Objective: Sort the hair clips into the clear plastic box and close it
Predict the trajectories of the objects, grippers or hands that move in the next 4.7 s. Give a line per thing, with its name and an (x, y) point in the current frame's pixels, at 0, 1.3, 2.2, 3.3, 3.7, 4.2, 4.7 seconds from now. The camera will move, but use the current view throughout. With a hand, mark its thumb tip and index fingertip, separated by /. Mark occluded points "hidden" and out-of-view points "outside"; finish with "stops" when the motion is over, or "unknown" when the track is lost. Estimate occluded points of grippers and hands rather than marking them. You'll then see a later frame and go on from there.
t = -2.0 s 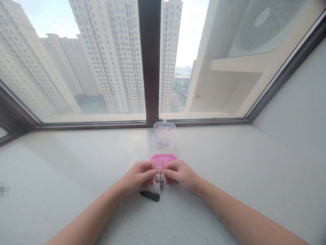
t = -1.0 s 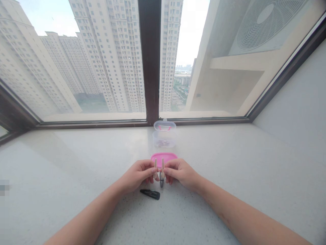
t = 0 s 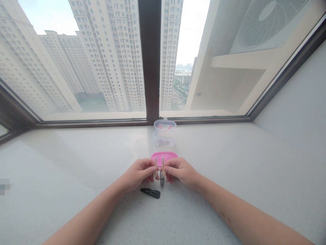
beige hair clip: (156, 167) (154, 161) (160, 169) (172, 130) hidden hidden hidden
beige hair clip: (163, 167) (163, 168) (162, 169) (172, 133) hidden hidden hidden
black snap hair clip: (151, 193) (151, 193) (151, 193) (151, 193) (151, 193) (152, 193) (155, 184)
left hand: (159, 168)/(158, 173) (156, 162)/(154, 168) (160, 171)/(160, 176) (149, 157)/(151, 159) (150, 180)/(149, 182) (149, 193)/(150, 189) (147, 187)/(147, 188)
right hand: (163, 168)/(163, 175) (162, 170)/(163, 176) (161, 174)/(163, 173) (177, 133)/(177, 133) (166, 132)/(166, 134) (169, 162)/(163, 161) (169, 182)/(165, 182)

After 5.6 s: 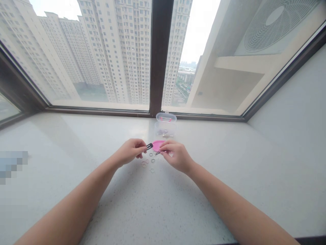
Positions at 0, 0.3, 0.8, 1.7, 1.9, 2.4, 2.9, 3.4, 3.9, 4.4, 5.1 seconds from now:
black snap hair clip: (147, 148) (144, 147) (147, 146) (148, 146) (150, 146) (152, 146) (150, 143) (152, 141) stops
black snap hair clip: (160, 152) (159, 152) (159, 145) (165, 145) (164, 146) (162, 144) (161, 145) (162, 147) stops
left hand: (149, 149)/(148, 152) (149, 141)/(148, 146) (152, 144)/(150, 144) (151, 143)/(154, 139) (151, 142)/(155, 142) (151, 138)/(154, 142) (151, 136)/(150, 142) (155, 143)/(152, 140) (158, 144)/(155, 144) stops
right hand: (163, 152)/(158, 153) (161, 154)/(160, 147) (162, 148)/(164, 149) (163, 152)/(166, 151) (162, 154)/(165, 153) (162, 154)/(166, 153) (162, 155)/(166, 155) (163, 157)/(167, 156) (162, 157)/(166, 156) stops

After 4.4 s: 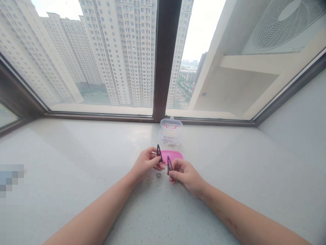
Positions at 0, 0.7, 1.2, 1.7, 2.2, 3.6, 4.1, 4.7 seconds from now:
black snap hair clip: (159, 153) (160, 152) (159, 153) (159, 152) (159, 153) (166, 159) stops
left hand: (164, 157)/(161, 156) (164, 156)/(162, 156) (165, 158)/(161, 155) (165, 159)/(162, 156) (165, 158)/(161, 156) (170, 167)/(169, 165) (170, 165)/(167, 164) (168, 166)/(166, 166)
right hand: (169, 173)/(173, 171) (168, 173)/(172, 171) (166, 173)/(170, 170) (166, 171)/(171, 169) (168, 171)/(171, 169) (172, 169)/(172, 173) (172, 169)/(172, 173) (169, 166)/(170, 172)

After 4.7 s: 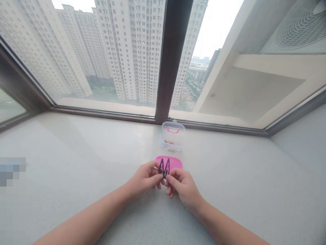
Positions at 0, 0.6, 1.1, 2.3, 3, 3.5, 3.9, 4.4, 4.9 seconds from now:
black snap hair clip: (161, 168) (158, 167) (159, 167) (161, 168) (169, 166) (170, 139) hidden hidden hidden
black snap hair clip: (167, 169) (162, 168) (162, 168) (165, 169) (173, 166) (172, 140) hidden hidden hidden
left hand: (165, 176)/(163, 174) (163, 176)/(161, 174) (163, 175)/(163, 175) (165, 177)/(164, 176) (161, 180)/(166, 162) (149, 162)/(152, 162) (151, 164)/(153, 164) (154, 169)/(160, 166) (152, 165)/(156, 168)
right hand: (166, 176)/(167, 182) (161, 176)/(163, 181) (163, 175)/(163, 180) (164, 176)/(165, 180) (170, 173)/(167, 173) (178, 142)/(177, 143) (177, 143)/(176, 143) (182, 156)/(180, 153) (182, 152)/(179, 151)

